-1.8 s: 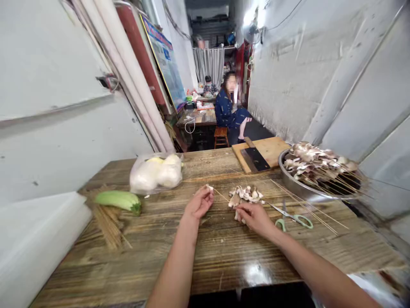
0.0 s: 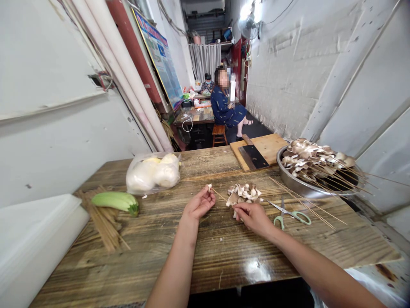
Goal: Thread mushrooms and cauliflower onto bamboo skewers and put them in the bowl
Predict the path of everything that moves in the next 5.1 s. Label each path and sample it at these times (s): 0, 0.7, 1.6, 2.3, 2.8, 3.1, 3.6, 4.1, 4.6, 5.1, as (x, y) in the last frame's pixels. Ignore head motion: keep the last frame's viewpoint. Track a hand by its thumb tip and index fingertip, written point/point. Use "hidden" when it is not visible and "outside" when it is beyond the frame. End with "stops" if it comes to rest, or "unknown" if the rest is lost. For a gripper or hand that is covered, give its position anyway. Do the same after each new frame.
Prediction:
bamboo skewer: (228, 202) (229, 202) (241, 185) (237, 187) (233, 192) (233, 193) (226, 203) stops
small oyster mushroom piece: (209, 187) (212, 187) (239, 184) (235, 186) (230, 192) (231, 193) (226, 203) stops
fan-shaped oyster mushroom piece: hidden hidden (236, 201) (222, 192) (216, 193) (213, 199) (210, 188) (212, 185) (213, 186) (216, 186)
left hand: (208, 188)/(208, 187) (211, 189)/(210, 186) (222, 192)/(220, 188) (221, 193)/(219, 191) (212, 195)/(218, 192) (206, 197)/(204, 198) (210, 192)/(207, 191) (212, 190)/(208, 189) (212, 191)/(208, 189) (215, 191)/(212, 190)
right hand: (235, 208)/(234, 218) (236, 208)/(233, 216) (246, 194)/(241, 194) (245, 195)/(240, 196) (239, 200)/(235, 204) (240, 201)/(235, 205) (236, 209)/(235, 219) stops

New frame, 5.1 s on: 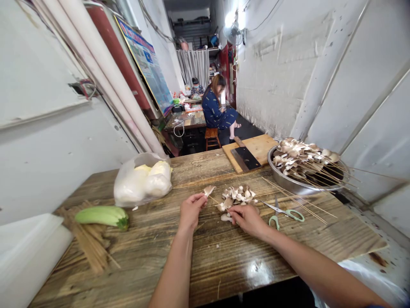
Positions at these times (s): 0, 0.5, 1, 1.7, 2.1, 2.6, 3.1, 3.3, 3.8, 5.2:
bamboo skewer: (224, 206) (224, 204) (225, 204) (236, 184) (233, 187) (223, 202) stops
fan-shaped oyster mushroom piece: (209, 191) (214, 191) (213, 189) (236, 178) (234, 181) (222, 196) (222, 196) (221, 196) (220, 197) (220, 199)
pale oyster mushroom piece: (232, 211) (232, 211) (232, 211) (232, 211) (230, 210) (206, 191) stops
left hand: (208, 196)/(205, 195) (213, 197)/(211, 195) (212, 195)/(211, 194) (226, 211)/(224, 208) (230, 209)/(229, 209) (204, 192)/(205, 195) (206, 192)/(206, 190) (203, 191)/(203, 191) stops
right hand: (230, 213)/(231, 224) (231, 211)/(229, 220) (231, 211)/(227, 218) (242, 194)/(236, 193) (240, 195)/(235, 195) (232, 209)/(228, 215) (232, 209)/(227, 213) (232, 209)/(228, 215) stops

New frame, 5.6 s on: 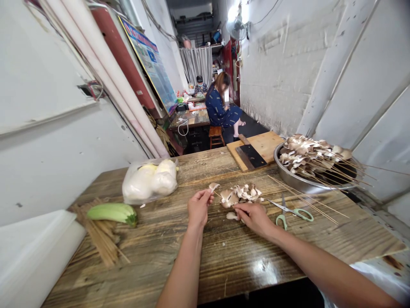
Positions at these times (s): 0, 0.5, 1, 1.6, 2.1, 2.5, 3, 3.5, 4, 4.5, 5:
bamboo skewer: (227, 202) (229, 202) (228, 202) (229, 202) (228, 202) (229, 201) (228, 202) (227, 200) (234, 193) (237, 189) (230, 197)
pale oyster mushroom piece: (214, 187) (209, 187) (205, 189) (208, 190) (207, 188) (208, 189) (209, 191) (219, 196) (225, 184) (230, 181) (221, 192)
slender oyster mushroom piece: (232, 216) (232, 216) (232, 216) (232, 216) (232, 216) (232, 216) (232, 216) (232, 216) (232, 216) (231, 215) (203, 190)
left hand: (212, 190)/(211, 191) (210, 191)/(207, 187) (211, 193)/(208, 191) (209, 190)/(208, 190) (206, 190)/(205, 190) (208, 191)/(206, 191) (210, 192)/(208, 193) (219, 195)/(217, 196) (214, 191)/(213, 189) (231, 218)/(230, 213) (206, 192)/(202, 190)
right hand: (237, 209)/(232, 214) (237, 209)/(232, 213) (238, 209)/(233, 214) (238, 209)/(233, 213) (237, 209)/(232, 212) (238, 209)/(233, 213) (237, 210)/(232, 212) (236, 209)/(230, 207) (241, 200)/(236, 198) (245, 197)/(240, 195) (240, 205)/(235, 206)

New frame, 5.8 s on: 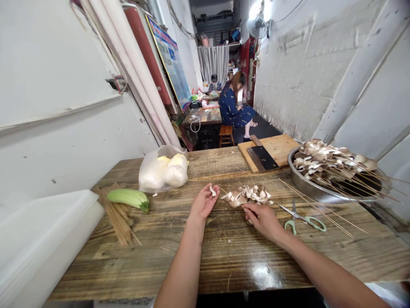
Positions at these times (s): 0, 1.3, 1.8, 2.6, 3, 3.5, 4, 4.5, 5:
slender oyster mushroom piece: (212, 190) (217, 187) (219, 188) (221, 187) (219, 185) (220, 185) (221, 185) (228, 190) (229, 190)
left hand: (213, 193)/(211, 185) (215, 187)/(213, 183) (218, 188)/(216, 187) (218, 188)/(216, 187) (220, 189)/(217, 187) (219, 188)/(217, 187) (221, 188)/(218, 187) (227, 192)/(226, 190) (226, 189)/(226, 187)

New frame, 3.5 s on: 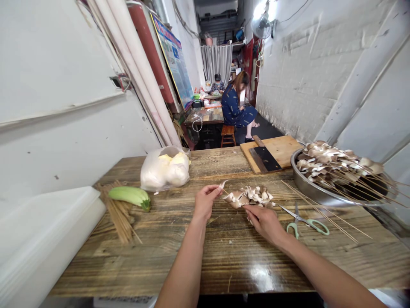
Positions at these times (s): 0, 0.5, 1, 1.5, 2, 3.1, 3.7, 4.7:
bamboo skewer: (238, 202) (238, 201) (240, 200) (240, 198) (240, 200) (255, 183) (244, 194) (237, 200)
slender oyster mushroom piece: (222, 185) (223, 185) (230, 191) (231, 190) (231, 193) hidden hidden hidden
small oyster mushroom piece: hidden hidden hidden hidden hidden (252, 219) (222, 188) (217, 184)
left hand: (221, 188)/(219, 187) (223, 189)/(220, 187) (229, 193)/(228, 191) (228, 189)/(228, 188) (229, 191)/(230, 189) (254, 224)/(252, 224) (221, 187)/(222, 188) (217, 185)/(217, 186)
right hand: (249, 212)/(241, 209) (250, 211)/(242, 209) (250, 211)/(242, 207) (250, 210)/(241, 205) (250, 211)/(242, 207) (264, 196)/(257, 190) (254, 205)/(247, 199) (250, 211)/(242, 207)

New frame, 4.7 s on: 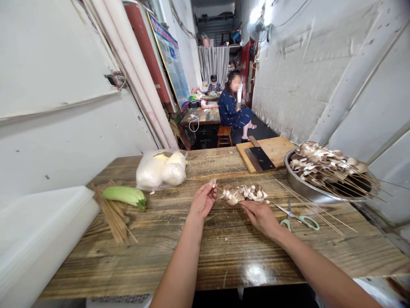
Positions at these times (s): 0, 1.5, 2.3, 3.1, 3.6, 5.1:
bamboo skewer: (233, 198) (233, 199) (234, 199) (234, 198) (234, 199) (253, 178)
small oyster mushroom piece: (213, 183) (213, 185) (216, 185) (217, 185) (218, 187) (245, 168)
left hand: (213, 184)/(213, 185) (214, 184)/(213, 186) (215, 185)/(215, 186) (217, 186)/(216, 186) (219, 186)/(218, 187) (245, 208)/(249, 205)
right hand: (245, 208)/(238, 205) (245, 209)/(237, 205) (245, 208)/(238, 205) (246, 208)/(238, 205) (246, 208)/(238, 204) (262, 191)/(256, 186)

